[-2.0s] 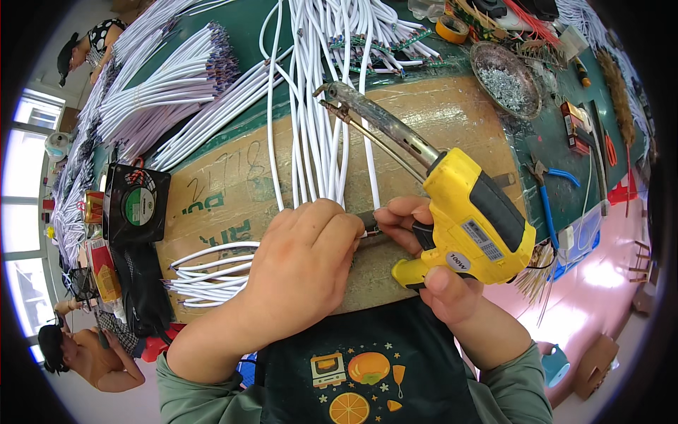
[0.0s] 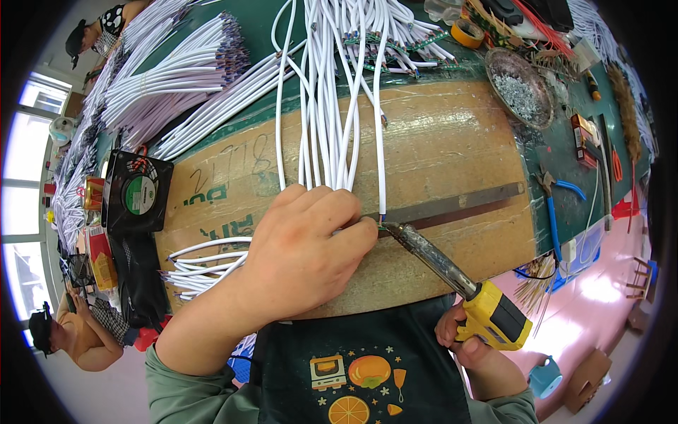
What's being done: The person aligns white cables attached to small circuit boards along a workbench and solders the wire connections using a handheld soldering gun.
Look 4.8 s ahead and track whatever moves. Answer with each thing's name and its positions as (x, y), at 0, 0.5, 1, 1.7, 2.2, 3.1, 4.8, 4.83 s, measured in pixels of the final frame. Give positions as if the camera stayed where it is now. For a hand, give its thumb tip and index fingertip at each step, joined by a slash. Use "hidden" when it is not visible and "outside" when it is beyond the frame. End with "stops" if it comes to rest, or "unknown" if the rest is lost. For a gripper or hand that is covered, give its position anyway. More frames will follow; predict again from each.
yellow soldering gun: (485, 305) (484, 303) (485, 303) (544, 274) (564, 215) (556, 211) stops
long white cable: (377, 106) (377, 106) (377, 106) (377, 106) (356, 104) (360, 96) hidden hidden
short white cable: hidden (242, 240) (240, 240) (238, 241) (195, 247) hidden hidden hidden
long white cable: hidden hidden hidden hidden hidden (316, 26) (381, 90) (381, 90)
right hand: (467, 353)/(454, 314) (466, 350)/(453, 321) (466, 347)/(453, 308) (520, 331)/(502, 266) (556, 268)/(526, 217) (550, 254)/(523, 212) (546, 261)/(522, 215) (546, 262)/(521, 215)

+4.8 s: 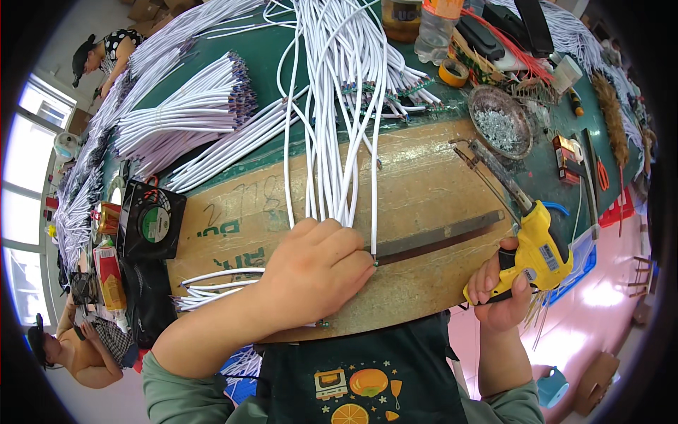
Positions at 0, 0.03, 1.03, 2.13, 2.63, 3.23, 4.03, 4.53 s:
yellow soldering gun: (537, 231) (537, 231) (534, 233) (480, 214) (434, 207) (439, 202) (450, 217) (483, 308)
long white cable: (376, 132) (376, 133) (375, 139) (375, 139) (375, 139) (376, 130) (374, 130) (370, 146)
short white cable: hidden hidden (212, 161) (238, 272) (246, 271) (256, 270) stops
left hand: (362, 271)/(364, 263) (364, 272)/(366, 264) (271, 129)/(265, 128) (331, 266)/(335, 254) (341, 268)/(344, 258) (351, 269)/(353, 261) (364, 259)/(366, 249) (361, 258)/(364, 249)
right hand: (526, 276)/(503, 238) (526, 276)/(503, 238) (526, 276)/(502, 236) (472, 286)/(435, 219) (435, 276)/(393, 218) (436, 268)/(401, 215) (442, 284)/(411, 225) (467, 356)/(450, 305)

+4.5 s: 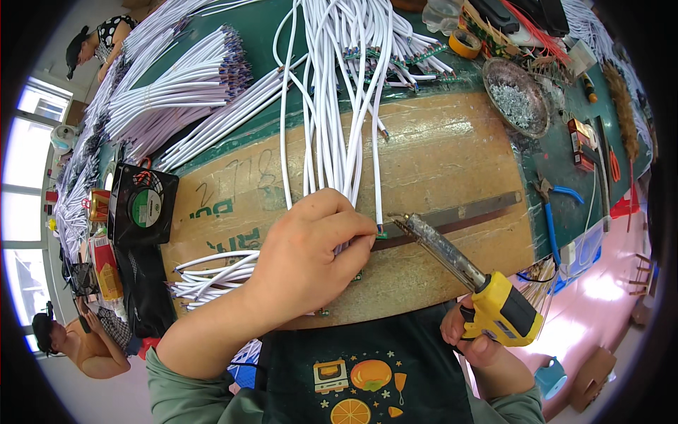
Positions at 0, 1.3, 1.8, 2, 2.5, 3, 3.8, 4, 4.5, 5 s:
yellow soldering gun: (496, 299) (484, 307) (484, 306) (484, 306) (491, 308) (548, 271) (559, 215) (560, 215) (554, 216) (551, 213)
long white cable: (375, 114) (375, 114) (375, 114) (375, 114) (375, 114) (375, 114) (373, 116) (358, 123) (364, 108) (364, 108)
short white cable: (247, 253) (247, 246) (246, 246) (246, 245) (247, 245) (246, 243) (228, 248) hidden hidden hidden
left hand: (365, 240)/(369, 231) (361, 245)/(369, 236) (362, 244)/(370, 235) (362, 244)/(370, 235) (361, 245)/(369, 236) (361, 244)/(368, 236) (349, 253)/(353, 240) (307, 273)/(310, 261) (269, 107)/(266, 99) (320, 61)/(318, 54)
right hand: (477, 351)/(461, 294) (471, 348)/(453, 328) (471, 348)/(451, 323) (469, 351)/(451, 322) (471, 355)/(457, 304) (529, 322)/(510, 263) (548, 266)/(521, 216) (550, 267)/(522, 216) (547, 268)/(521, 217) (545, 264)/(517, 215)

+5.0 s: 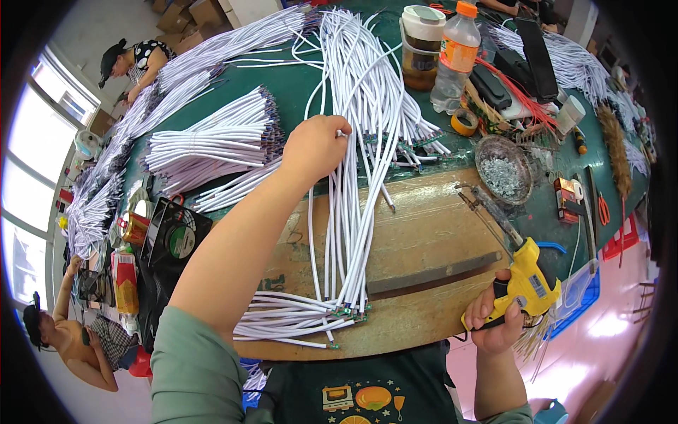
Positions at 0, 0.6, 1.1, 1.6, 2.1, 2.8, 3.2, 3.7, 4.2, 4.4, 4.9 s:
left hand: (343, 137)/(342, 130) (348, 164)/(346, 157) (359, 155)/(360, 143) (381, 144)/(374, 134) (347, 122)/(346, 115) (364, 147)/(353, 146) (357, 165)/(341, 163) (381, 287)/(371, 281) (350, 311)/(377, 289) (356, 308)/(375, 289) (371, 257)/(362, 239)

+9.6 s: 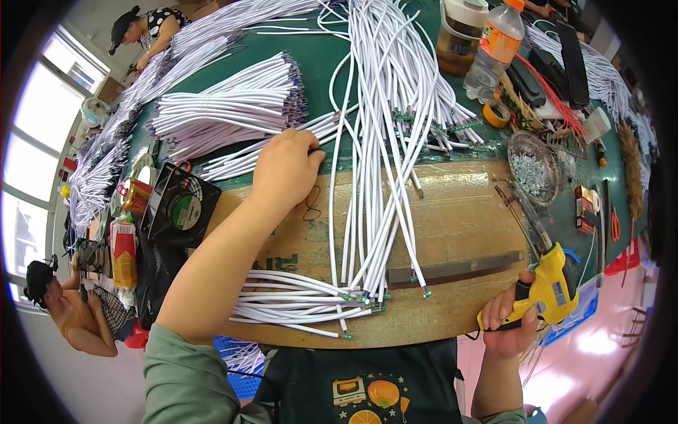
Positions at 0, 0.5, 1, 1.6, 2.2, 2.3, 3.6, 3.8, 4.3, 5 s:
yellow soldering gun: (550, 271) (551, 271) (547, 277) (541, 285) (489, 277) (488, 277) (479, 278) (472, 270) (474, 247) (469, 251)
long white cable with green circuit board: (395, 180) (395, 180) (395, 180) (395, 180) (395, 180) (395, 180) (395, 180) (395, 180) (409, 207) (420, 216)
long white cable with green circuit board: (393, 193) (393, 193) (393, 193) (393, 193) (393, 193) (393, 193) (395, 206) (393, 208) (390, 205) (387, 206)
short white cable: (249, 159) (251, 162) (229, 165) (351, 325) (418, 329) (407, 334) (283, 279) stops
left hand: (320, 154)/(314, 146) (317, 145)/(310, 142) (305, 133)/(307, 125) (398, 342)/(383, 358) (423, 338)/(412, 339) (426, 342)/(416, 336) (369, 300)/(372, 291) (379, 301)/(383, 289) (381, 285)/(387, 267) (378, 282)/(382, 270)

